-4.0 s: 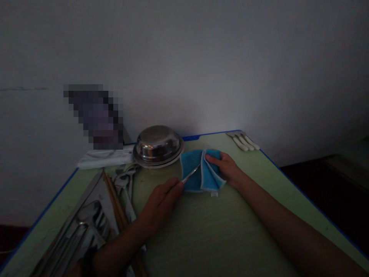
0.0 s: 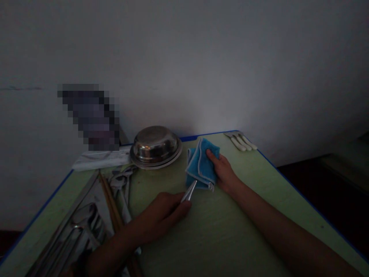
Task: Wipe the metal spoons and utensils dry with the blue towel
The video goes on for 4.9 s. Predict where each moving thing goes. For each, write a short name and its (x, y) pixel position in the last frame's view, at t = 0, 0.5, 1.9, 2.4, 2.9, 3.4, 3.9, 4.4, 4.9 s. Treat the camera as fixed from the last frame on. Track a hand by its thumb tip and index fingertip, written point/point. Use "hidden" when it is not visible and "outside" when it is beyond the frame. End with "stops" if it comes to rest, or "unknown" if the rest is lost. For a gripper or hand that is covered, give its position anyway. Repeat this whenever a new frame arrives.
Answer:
blue towel with white trim: (202, 164) (199, 163) (199, 201) (200, 203) (204, 207) (193, 193) (195, 198) (215, 185) (213, 168)
shiny metal spoon: (195, 182) (193, 183) (197, 190) (184, 185) (183, 182) (156, 160) (152, 166) (150, 159) (152, 157)
left hand: (190, 205)/(181, 220) (191, 207)/(177, 223) (177, 179)/(176, 189) (162, 173)/(165, 183) (151, 166)/(159, 193) (121, 151)/(140, 141) (123, 182)/(137, 147) (119, 173)/(123, 147) (126, 187)/(126, 156)
right hand: (206, 151)/(200, 154) (207, 150)/(201, 152) (188, 189)/(188, 193) (188, 192)/(186, 196) (189, 192)/(195, 198) (169, 175)/(176, 178) (172, 185)/(177, 181) (195, 170)/(201, 167) (196, 151)/(203, 155)

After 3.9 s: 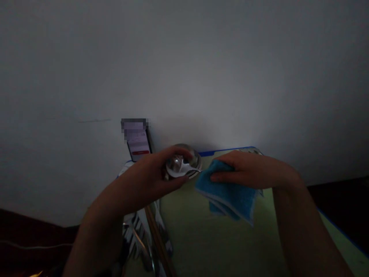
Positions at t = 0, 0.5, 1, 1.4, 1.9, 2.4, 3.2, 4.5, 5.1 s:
blue towel with white trim: (227, 192) (238, 187) (236, 176) (237, 184) (238, 185) (236, 187) (234, 187) (230, 186) (231, 185)
shiny metal spoon: (201, 171) (194, 168) (194, 167) (194, 170) (193, 167) (200, 169) stops
left hand: (188, 179)/(192, 160) (179, 175)/(178, 160) (183, 184)/(178, 165) (180, 182)/(179, 165) (174, 180)/(177, 152) (176, 182)/(182, 155) (180, 186)/(185, 162) (181, 183)/(186, 159) (183, 171)/(183, 167)
right hand: (214, 182)/(214, 182) (224, 175)/(226, 175) (224, 163)/(227, 167) (223, 171)/(226, 173) (227, 175)/(228, 175) (223, 176)/(228, 176) (221, 177)/(223, 178) stops

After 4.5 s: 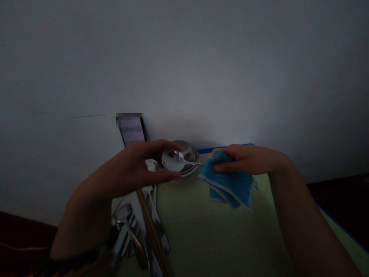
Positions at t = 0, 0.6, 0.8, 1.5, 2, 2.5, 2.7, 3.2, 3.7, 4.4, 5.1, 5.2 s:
blue towel with white trim: (227, 180) (229, 179) (229, 179) (230, 175) (222, 179) (229, 173) (226, 175) (222, 175) (219, 175) (221, 176) (216, 174) (217, 173)
shiny metal spoon: (198, 164) (198, 163) (198, 162) (187, 155) (204, 160) (193, 156) (198, 159) stops
left hand: (176, 177)/(182, 153) (179, 165)/(180, 162) (179, 158)/(173, 170) (166, 142)/(156, 165) (195, 149)/(191, 167) (174, 146)/(173, 162) (186, 142)/(184, 162) (183, 135)/(183, 158) (185, 140)/(180, 160) (188, 141)/(182, 159) stops
right hand: (216, 171)/(216, 173) (216, 170)/(219, 173) (215, 170)/(219, 173) (221, 167)/(222, 171) (211, 171)/(215, 174) (218, 165)/(223, 170) (215, 167)/(221, 172) (211, 167)/(219, 170) (212, 168)/(208, 169) (211, 168)/(216, 174) (211, 168)/(202, 167) (211, 168)/(203, 167)

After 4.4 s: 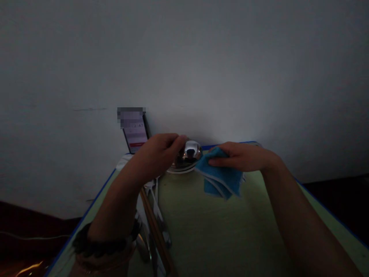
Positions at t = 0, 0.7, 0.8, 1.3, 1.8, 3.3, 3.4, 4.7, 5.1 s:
blue towel with white trim: (220, 173) (216, 171) (217, 170) (216, 165) (219, 174) (215, 168) (215, 167) (216, 169) (217, 170)
left hand: (189, 139)/(183, 156) (192, 139)/(184, 156) (192, 140)/(183, 156) (188, 140)/(184, 152) (187, 136)/(185, 151) (190, 142)/(183, 157) (190, 142)/(183, 157) (191, 148)/(186, 160) (194, 150)/(189, 157)
right hand: (210, 165)/(216, 171) (211, 166)/(202, 164) (211, 165)/(203, 164) (211, 160)/(203, 159) (209, 164)/(210, 169) (211, 163)/(203, 163) (211, 163)/(204, 163) (211, 165)/(205, 165) (208, 163)/(203, 162)

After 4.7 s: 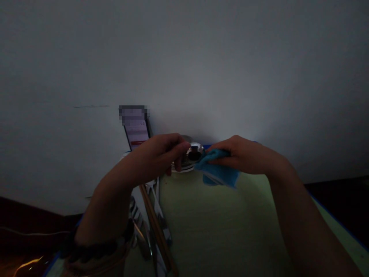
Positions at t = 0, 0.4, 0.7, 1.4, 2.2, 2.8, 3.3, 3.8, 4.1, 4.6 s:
blue towel with white trim: (218, 168) (218, 169) (226, 175) (238, 173) (242, 172) (227, 182) (230, 177) (232, 177) (229, 176) (230, 178)
shiny metal spoon: (202, 155) (202, 152) (201, 156) (201, 156) (202, 152) (199, 152) (199, 155) (198, 151) stops
left hand: (192, 146)/(187, 158) (195, 148)/(190, 155) (177, 151)/(175, 154) (187, 168)/(189, 149) (187, 162)/(190, 148) (175, 136)/(182, 166) (192, 145)/(182, 168) (192, 143)/(190, 167) (193, 142)/(189, 167) (195, 143)/(190, 167)
right hand: (212, 163)/(206, 163) (210, 162)/(204, 161) (218, 166)/(215, 167) (221, 157)/(223, 165) (219, 156)/(219, 162) (205, 167)/(201, 165) (208, 162)/(212, 167) (205, 159)/(216, 167) (200, 160)/(216, 167) (199, 164)/(218, 171)

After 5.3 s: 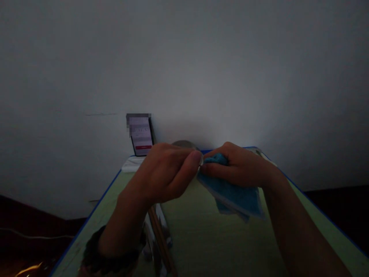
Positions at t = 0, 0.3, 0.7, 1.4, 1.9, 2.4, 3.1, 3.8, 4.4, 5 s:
blue towel with white trim: (232, 187) (229, 187) (229, 187) (238, 189) (225, 194) (230, 178) (216, 178) (210, 172) (225, 188) (228, 191)
shiny metal spoon: (201, 162) (201, 164) (200, 164) (198, 165) (197, 168) (184, 158) (186, 161) (183, 159) (189, 159) (196, 160)
left hand: (200, 155)/(189, 178) (187, 152)/(183, 173) (190, 151)/(186, 175) (179, 151)/(174, 174) (188, 159)/(173, 178) (161, 144)/(160, 167) (178, 151)/(169, 173) (178, 147)/(168, 167) (178, 148)/(172, 169) (191, 156)/(179, 175)
right hand: (202, 171)/(207, 179) (206, 178)/(208, 177) (206, 178)/(205, 177) (211, 175)/(213, 178) (207, 181)/(205, 179) (207, 167)/(207, 165) (212, 171)/(202, 152) (207, 163)/(194, 150) (201, 170)/(204, 174) (202, 172)/(206, 177)

